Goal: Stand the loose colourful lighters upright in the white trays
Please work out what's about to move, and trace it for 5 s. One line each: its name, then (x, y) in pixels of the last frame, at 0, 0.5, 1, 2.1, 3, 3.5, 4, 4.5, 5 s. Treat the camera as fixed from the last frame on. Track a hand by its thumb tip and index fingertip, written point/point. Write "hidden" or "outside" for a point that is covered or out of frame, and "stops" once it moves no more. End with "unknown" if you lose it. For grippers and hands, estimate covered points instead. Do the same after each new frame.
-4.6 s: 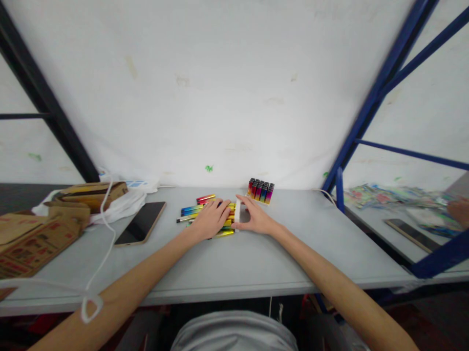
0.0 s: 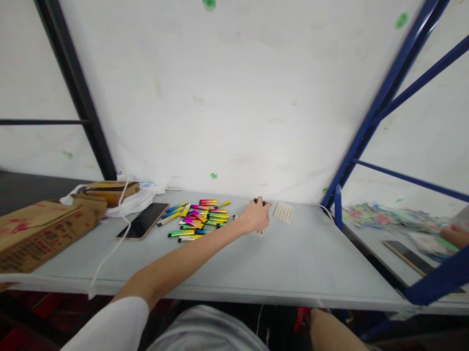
white lighter tray: (261, 229) (252, 226) (242, 220) (236, 218) stops
bunch of colourful lighters: (259, 210) (245, 218) (231, 216) (225, 217) (224, 219) stops
left hand: (268, 215)/(270, 205) (251, 209)/(250, 199) (235, 206)/(234, 199) (227, 205)/(227, 199) (231, 202)/(230, 205) (227, 202)/(228, 206) (236, 205)/(234, 209) (232, 205)/(228, 212) (221, 201)/(220, 206)

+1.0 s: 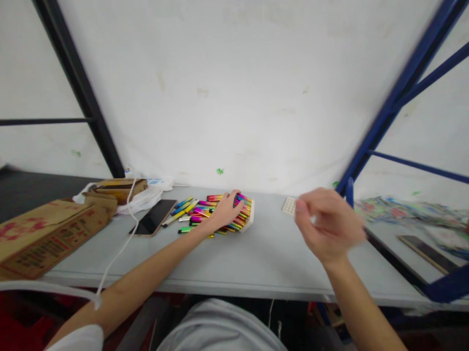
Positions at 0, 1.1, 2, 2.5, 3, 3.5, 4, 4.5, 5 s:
bunch of colourful lighters: (239, 212) (233, 212) (232, 214) (231, 215) stops
left hand: (243, 201)/(242, 194) (235, 200)/(235, 194) (239, 197)/(238, 200) (235, 198)/(235, 201) (243, 200)/(241, 204) (239, 200)/(235, 207) (228, 196)/(227, 201) (244, 206)/(240, 211) (237, 201)/(238, 203)
right hand: (290, 212)/(291, 213) (237, 230)/(244, 196) stops

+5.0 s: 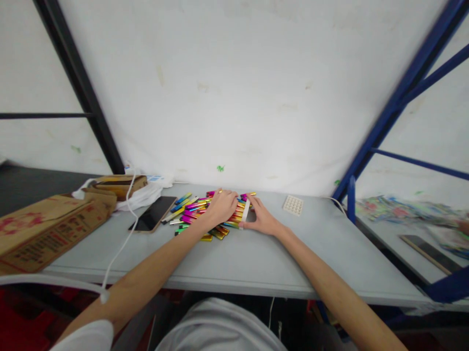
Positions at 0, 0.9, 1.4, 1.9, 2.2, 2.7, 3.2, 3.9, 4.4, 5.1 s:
white lighter tray: (245, 211) (245, 211) (246, 211) (247, 210) (247, 211) (250, 210) (251, 212) (262, 214) (269, 213) (270, 202)
bunch of colourful lighters: (227, 214) (222, 214) (222, 214) (221, 213) (221, 213) (221, 213) (211, 210) (214, 209) (218, 209) (214, 211)
left hand: (237, 198)/(238, 200) (242, 207)/(244, 207) (235, 202)/(239, 200) (241, 207)/(242, 208) (240, 205)/(243, 205) (240, 208)/(242, 207) (249, 218)/(252, 209) (242, 213)/(243, 213) stops
right hand: (239, 227)/(245, 193) (239, 227)/(244, 194) (240, 227)/(245, 193) (240, 227)/(245, 193) (241, 226)/(246, 194) (244, 225)/(247, 194) (247, 227)/(248, 195) (262, 228)/(261, 199) (277, 219)/(276, 206) (268, 204)/(271, 200)

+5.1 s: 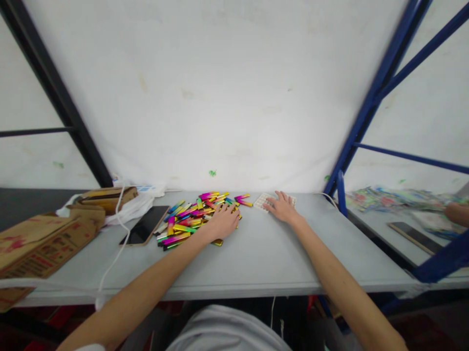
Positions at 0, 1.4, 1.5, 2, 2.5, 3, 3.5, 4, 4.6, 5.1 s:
white lighter tray: (287, 203) (264, 224) (265, 224) (260, 221) (256, 220) (247, 215) (249, 215) (247, 216) (251, 217) (251, 218)
pink and gold lighter: hidden hidden hidden hidden (228, 198) (234, 209) (237, 208) (232, 209) (239, 206) (249, 208)
left hand: (239, 218)/(238, 216) (240, 204)/(240, 204) (240, 203)/(242, 200) (244, 204)/(245, 204) (236, 202)/(236, 197) (241, 205)/(238, 210) (243, 194)/(242, 206) (236, 201)/(231, 212) (245, 208)/(245, 210) (256, 213)/(257, 210)
right hand: (263, 205)/(266, 200) (270, 224)/(264, 211) (272, 226)/(266, 214) (269, 221)/(270, 216) (262, 231)/(258, 212) (249, 226)/(248, 209) (251, 227)/(250, 208) (253, 228)/(251, 209) (255, 229)/(255, 210) (255, 230)/(256, 212)

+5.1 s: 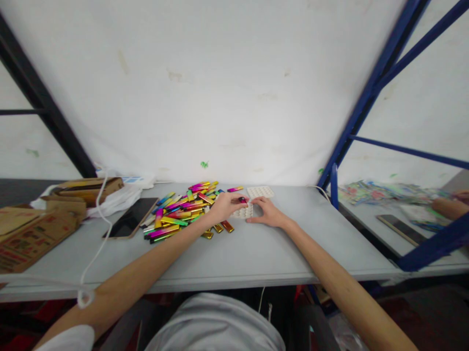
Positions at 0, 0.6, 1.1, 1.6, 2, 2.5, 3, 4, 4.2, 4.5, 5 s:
pink and gold lighter: (241, 201) (249, 197) stops
blue and gold lighter: hidden hidden hidden hidden hidden (215, 208) (216, 207) (222, 197) (223, 200) (226, 201) (227, 202)
left hand: (248, 206)/(249, 203) (255, 201)/(254, 198) (255, 200)/(254, 199) (256, 202)/(253, 202) (255, 203)/(251, 203) (222, 215)/(224, 212) (217, 210)/(219, 210) (234, 194)/(229, 203) (232, 202)/(231, 203) (231, 202)/(230, 201) (243, 204)/(233, 205)

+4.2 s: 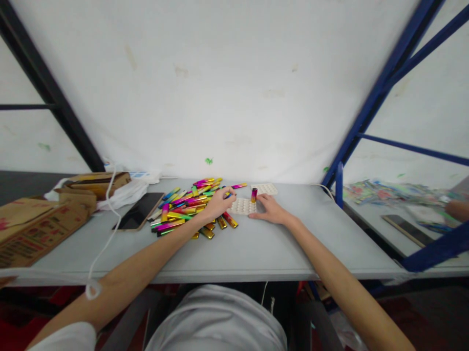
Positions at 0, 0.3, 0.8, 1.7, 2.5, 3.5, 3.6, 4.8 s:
blue and gold lighter: (227, 196) (230, 197) (231, 198) (235, 201) (251, 195) stops
red and gold lighter: (231, 220) (231, 220) (231, 220) (231, 220) (231, 220) (231, 220) (231, 220) (229, 183)
left hand: (236, 198)/(234, 199) (235, 199)/(234, 197) (247, 200)/(237, 201) (241, 189)/(243, 195) (259, 200)/(259, 198) (256, 199)/(252, 191) (247, 200)/(244, 198) (235, 177)/(230, 179)

